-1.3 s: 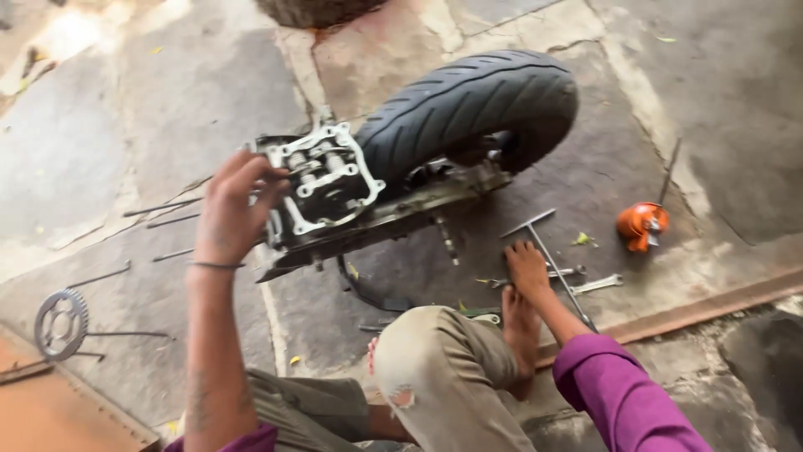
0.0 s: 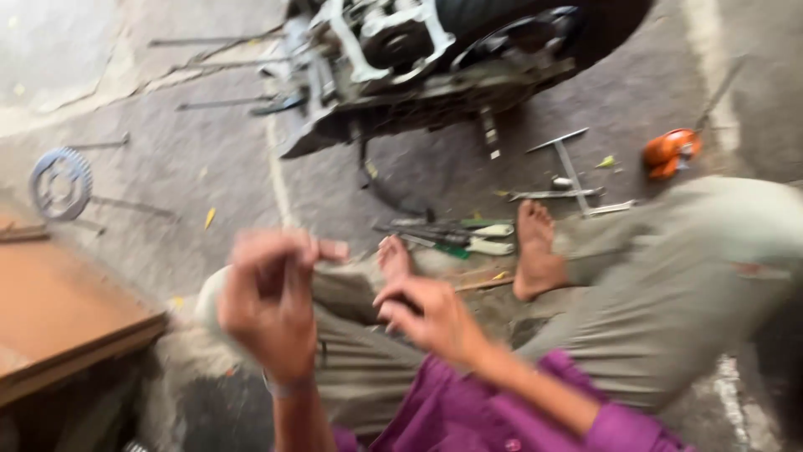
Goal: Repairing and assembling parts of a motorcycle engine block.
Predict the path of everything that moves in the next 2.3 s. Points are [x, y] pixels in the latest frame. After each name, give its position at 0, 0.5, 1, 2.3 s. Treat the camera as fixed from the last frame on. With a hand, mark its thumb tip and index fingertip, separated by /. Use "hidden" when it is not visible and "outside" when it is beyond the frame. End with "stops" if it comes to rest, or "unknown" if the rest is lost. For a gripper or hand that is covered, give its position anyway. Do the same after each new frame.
metal pliers: [449, 230] [441, 230] [434, 243] [437, 276]
left hand: [316, 246]/[310, 244] [359, 185]/[361, 177] [364, 176]/[366, 173] [230, 115]/[221, 104]
right hand: [390, 310]/[387, 298] [458, 246]/[451, 228] [450, 268]/[445, 250] [451, 238]/[443, 226]

